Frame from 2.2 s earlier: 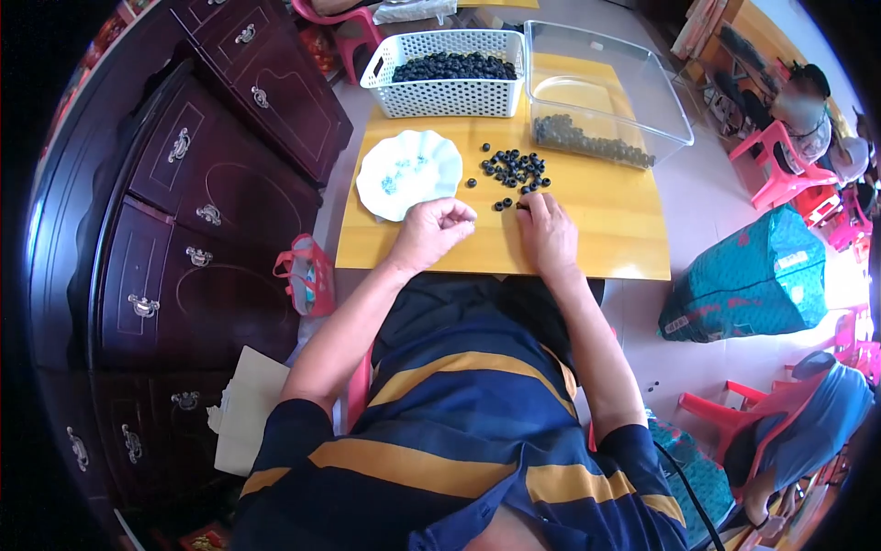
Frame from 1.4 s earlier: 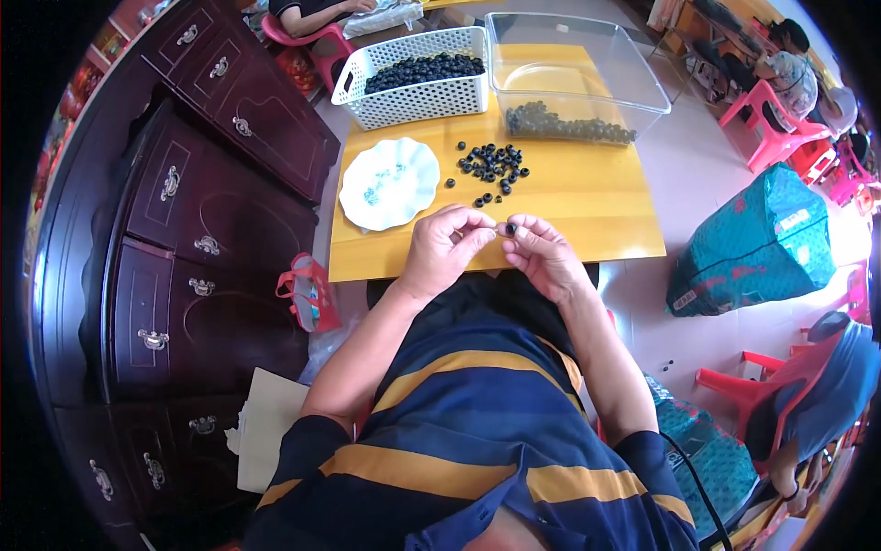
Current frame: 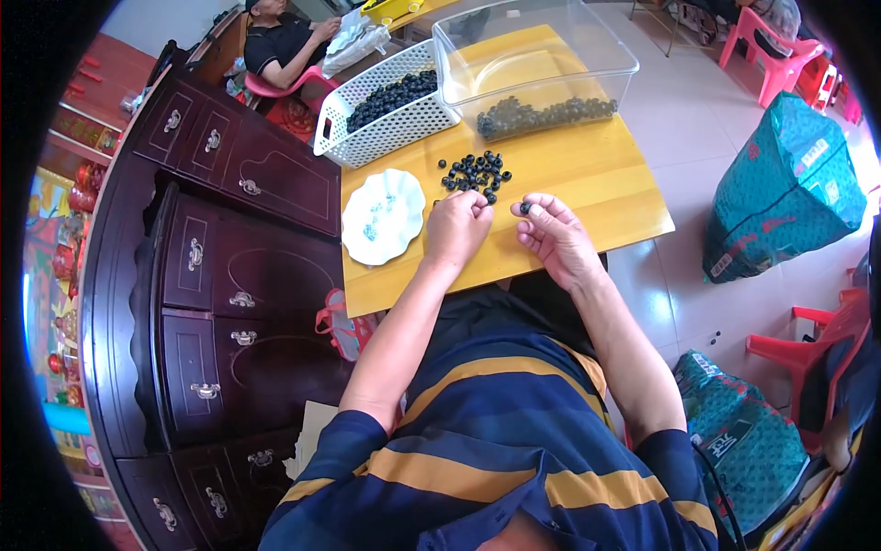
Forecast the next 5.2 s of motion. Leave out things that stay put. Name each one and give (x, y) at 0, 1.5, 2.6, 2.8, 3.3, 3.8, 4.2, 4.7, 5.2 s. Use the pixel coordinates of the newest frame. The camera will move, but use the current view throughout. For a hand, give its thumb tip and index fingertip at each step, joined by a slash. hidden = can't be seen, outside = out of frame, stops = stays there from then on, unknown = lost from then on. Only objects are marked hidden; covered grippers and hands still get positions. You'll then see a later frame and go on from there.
round black plastic bead: (524, 208) (576, 185) (529, 208) (526, 208) (510, 228) (504, 235) (501, 252) (409, 188) hidden
left hand: (489, 210)/(483, 206) (538, 183)/(536, 179) (520, 220)/(518, 210) (518, 217)/(516, 210) (511, 243)/(515, 220) (508, 250)/(506, 232) (506, 262)/(505, 248) (417, 195)/(412, 184) (362, 107)/(357, 101)
right hand: (535, 208)/(528, 200) (586, 190)/(580, 177) (538, 206)/(530, 201) (539, 206)/(531, 202) (524, 224)/(520, 218) (513, 230)/(517, 228) (509, 247)/(515, 241) (516, 251)/(519, 247) (508, 206)/(509, 199)

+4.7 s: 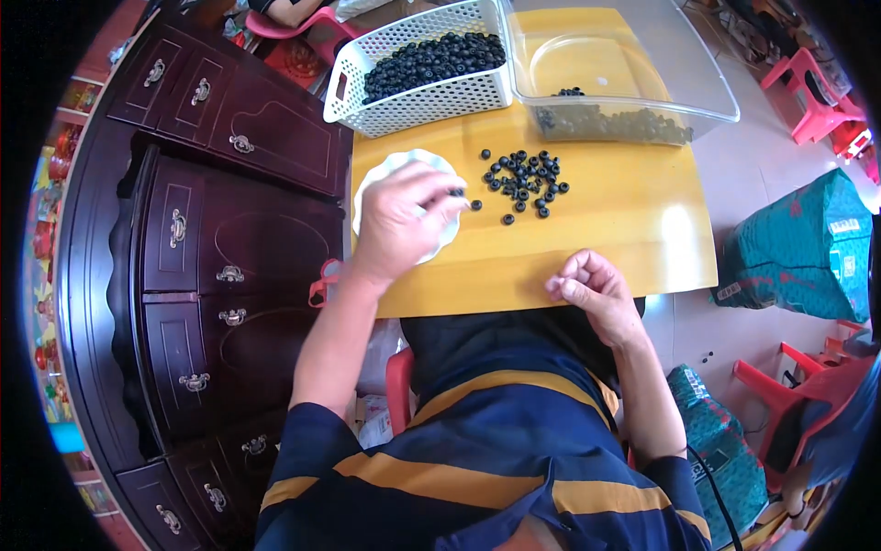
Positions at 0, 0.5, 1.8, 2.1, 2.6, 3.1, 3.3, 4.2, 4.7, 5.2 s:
round black plastic bead: (542, 212) (542, 212) (559, 244) (570, 237) (569, 245) (577, 246) (584, 246) (580, 248) (582, 241) hidden
tiny metal spring: hidden hidden hidden hidden (533, 243) (561, 250) (568, 250) hidden hidden hidden
left hand: (463, 203)/(461, 189) (393, 68)/(387, 59) (430, 211)/(425, 200) (433, 213)/(427, 205) (521, 244)/(527, 232) (558, 253)/(554, 243) (567, 252)/(561, 243) (568, 258)/(570, 236) (507, 207)/(506, 197) (513, 202)/(511, 190)
right hand: (565, 283)/(567, 276) (560, 224)/(562, 216) (564, 251)/(566, 240) (574, 245)/(575, 232) (576, 252)/(568, 239) (589, 247)/(575, 233) (595, 246)/(582, 236) (584, 249)/(576, 243) (591, 243)/(583, 235) unknown

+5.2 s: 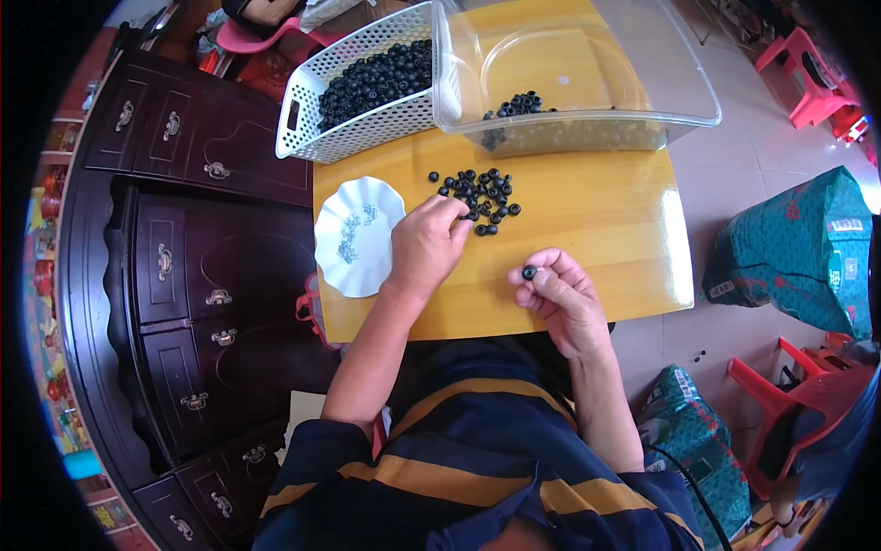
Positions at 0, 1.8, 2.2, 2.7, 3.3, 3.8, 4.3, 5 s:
white scalloped plate: (361, 237) (361, 237) (361, 237) (361, 237) (361, 237) (361, 237) (362, 235) (359, 211)
round black plastic bead: hidden (516, 278) (515, 282) (508, 301) (502, 304) (393, 167) hidden hidden
left hand: (466, 223)/(463, 211) (507, 288)/(503, 275) (511, 292)/(505, 279) (512, 324)/(510, 292) (511, 321)/(506, 299) (398, 180)/(400, 160) (323, 210)/(315, 195) (324, 194)/(321, 196)

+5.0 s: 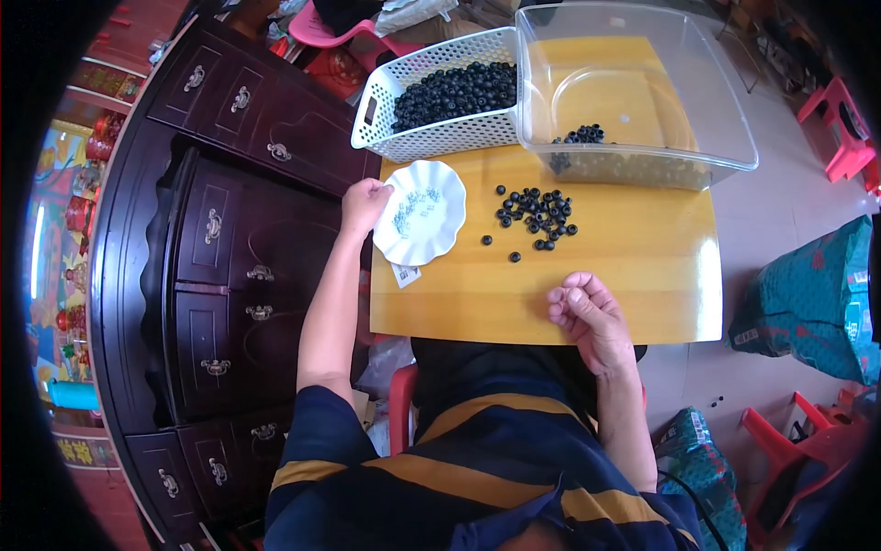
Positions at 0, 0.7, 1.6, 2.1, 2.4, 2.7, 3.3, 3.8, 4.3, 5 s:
round black plastic bead: (486, 240) (489, 236) (560, 298) (568, 287) (566, 286) (567, 287) (552, 294) (551, 299) (546, 301) (562, 290)
left hand: (390, 189)/(386, 191) (490, 244)/(486, 231) (491, 271)/(496, 250) (417, 232)/(418, 225) (419, 228)/(419, 225) (414, 228)/(418, 217) (536, 290)/(542, 258) (540, 297)/(548, 269) (532, 297)/(539, 294) (518, 256)/(517, 247)
right hand: (574, 289)/(569, 285) (576, 289)/(570, 284) (568, 295)/(561, 290) (577, 287)/(568, 275) (576, 287)/(565, 275) (575, 288)/(566, 276) (555, 303)/(561, 281) (544, 308)/(554, 288) (545, 307)/(551, 293) (564, 294)/(559, 279)

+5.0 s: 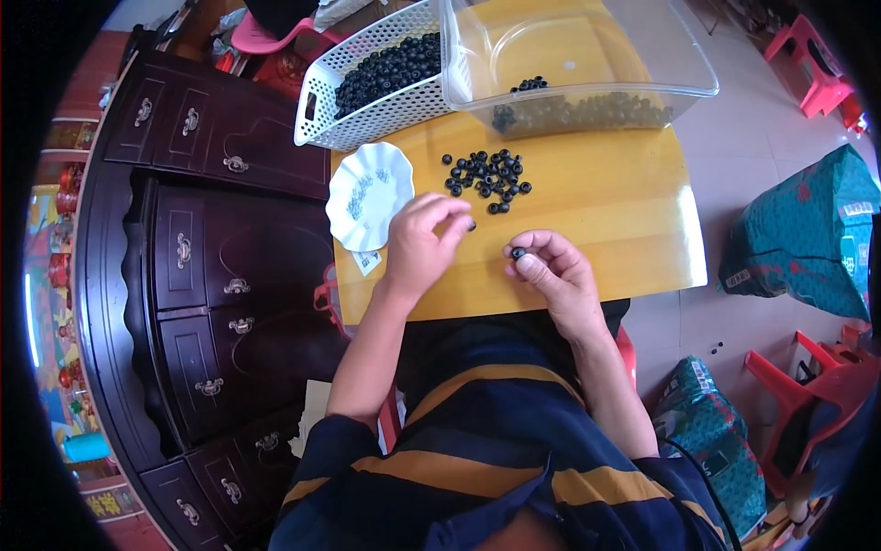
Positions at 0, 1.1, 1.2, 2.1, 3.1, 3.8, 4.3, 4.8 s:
round black plastic bead: (518, 253) (517, 251) (518, 251) (514, 260) (511, 284) (514, 273) (496, 249) hidden
small black plastic plunger: hidden (492, 229) (500, 244) (507, 261) hidden hidden hidden hidden
left hand: (470, 225)/(468, 216) (482, 230)/(481, 224) (491, 245)/(489, 237) (505, 266)/(501, 256) (509, 303)/(520, 280) (516, 287)/(519, 273) (494, 262)/(499, 245) (339, 100)/(334, 83)
right hand: (522, 258)/(515, 243) (524, 252)/(518, 238) (525, 252)/(520, 238) (522, 260)/(517, 248) (519, 281)/(520, 261) (524, 272)/(527, 257) (520, 263)/(522, 254) (523, 260)/(525, 255)

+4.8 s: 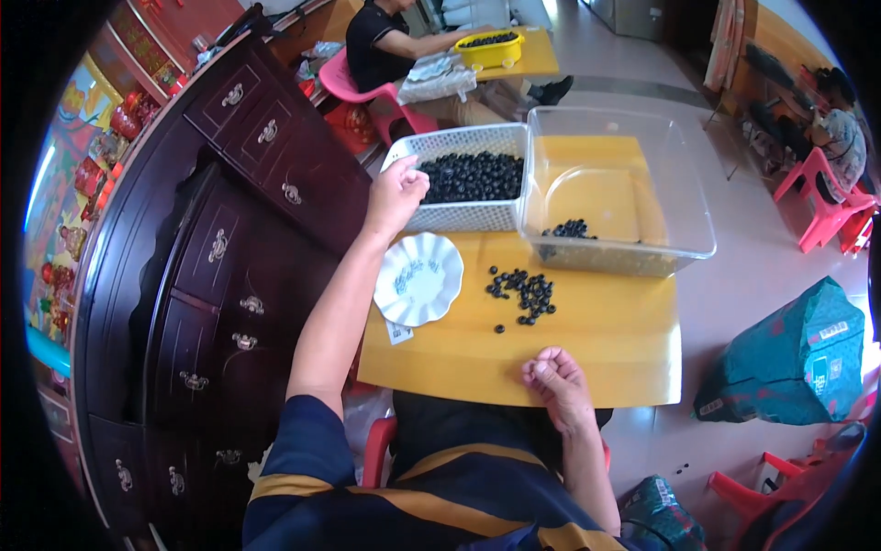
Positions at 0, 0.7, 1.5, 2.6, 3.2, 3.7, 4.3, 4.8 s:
round black plastic bead: (500, 329) (500, 329) (507, 325) (529, 349) (520, 368) (527, 361) (524, 354) (532, 352)
left hand: (424, 184)/(423, 167) (409, 300)/(410, 295) (415, 295)/(418, 289) (518, 351)/(519, 343) (518, 375)/(516, 356) (500, 304)/(501, 293) (508, 308)/(508, 301) (522, 349)/(528, 342)
right hand: (539, 363)/(541, 359) (543, 362)/(542, 359) (512, 334)/(514, 327) (537, 355)/(529, 347) (529, 370)/(522, 364) (538, 359)/(527, 353) (533, 356)/(524, 347) (540, 355)/(531, 344)

